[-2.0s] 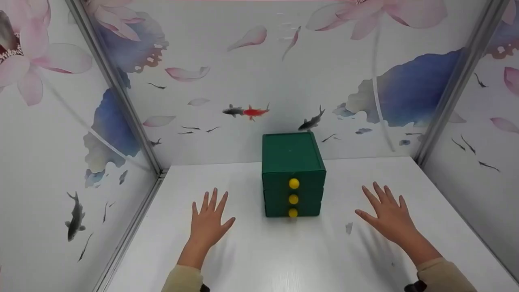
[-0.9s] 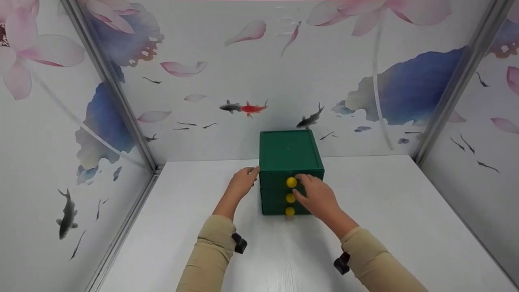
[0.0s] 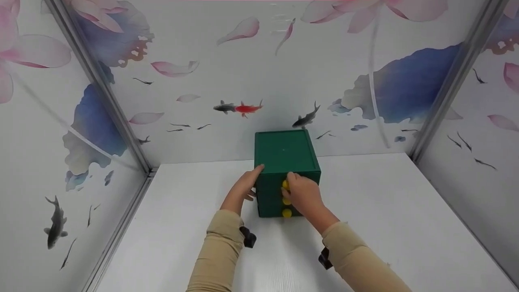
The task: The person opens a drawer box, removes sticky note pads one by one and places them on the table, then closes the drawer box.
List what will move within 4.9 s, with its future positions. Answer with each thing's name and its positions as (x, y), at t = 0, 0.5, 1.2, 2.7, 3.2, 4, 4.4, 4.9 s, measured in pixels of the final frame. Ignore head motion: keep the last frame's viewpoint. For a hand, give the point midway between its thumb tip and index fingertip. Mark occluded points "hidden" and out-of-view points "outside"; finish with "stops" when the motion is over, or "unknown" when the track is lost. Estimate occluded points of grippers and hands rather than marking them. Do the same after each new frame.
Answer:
green drawer with yellow knob: (287, 181) (287, 182) (288, 188) (290, 201) (297, 200) (305, 203) stops
right hand: (290, 187) (290, 191) (290, 200) (295, 217) (304, 216) (311, 225) (311, 229) (311, 235)

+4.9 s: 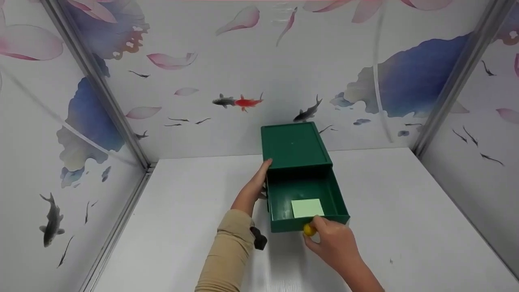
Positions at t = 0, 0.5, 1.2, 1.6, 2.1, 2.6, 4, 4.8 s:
light green sticky note pad: (307, 208) (307, 208) (307, 208) (307, 208) (307, 208) (305, 211) (309, 210) (327, 192)
right hand: (313, 233) (314, 236) (310, 245) (312, 223) (309, 207) (308, 203) (322, 210) (338, 183)

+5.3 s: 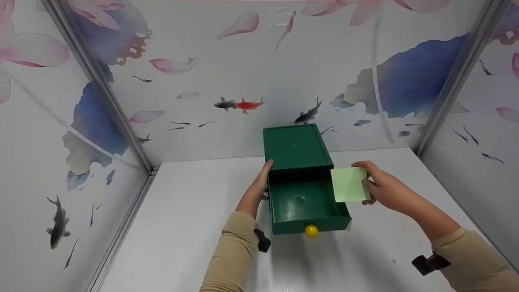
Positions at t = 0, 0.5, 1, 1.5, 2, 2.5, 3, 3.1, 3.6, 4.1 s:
light green sticky note pad: (350, 184) (365, 178) (366, 190) (365, 196) (364, 201) (363, 207) stops
right hand: (358, 175) (378, 171) (378, 190) (377, 198) (379, 204) (381, 209) (385, 212) (385, 211) (382, 207) (370, 208)

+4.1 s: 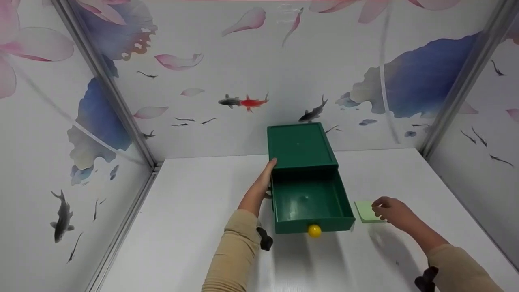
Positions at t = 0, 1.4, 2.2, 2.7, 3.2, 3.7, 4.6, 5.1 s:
green drawer with yellow knob: (311, 204) (311, 204) (309, 199) (307, 194) (306, 188) (305, 184) (304, 177) (303, 176)
right hand: (374, 209) (352, 227) (350, 219) (347, 207) (344, 197) (341, 191) (338, 180) (337, 179)

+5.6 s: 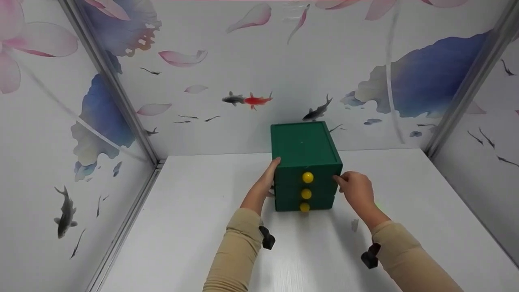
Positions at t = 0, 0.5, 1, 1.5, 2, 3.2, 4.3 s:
green drawer with yellow knob: (306, 191) (306, 191) (306, 190) (305, 190) (306, 192) (307, 201) (315, 211)
right hand: (339, 182) (325, 188) (310, 199) (308, 199) (308, 202) (311, 220) (319, 237)

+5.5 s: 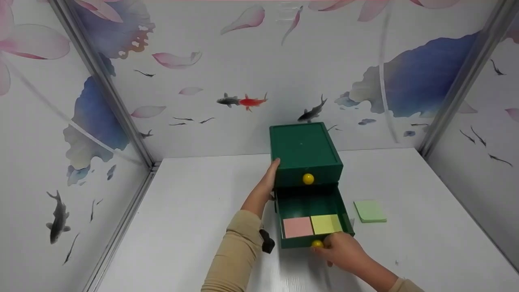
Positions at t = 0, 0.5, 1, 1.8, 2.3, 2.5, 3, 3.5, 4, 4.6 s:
right hand: (319, 252) (319, 257) (326, 259) (324, 221) (321, 220) (323, 221) (325, 222) (324, 217) (335, 227) (344, 230)

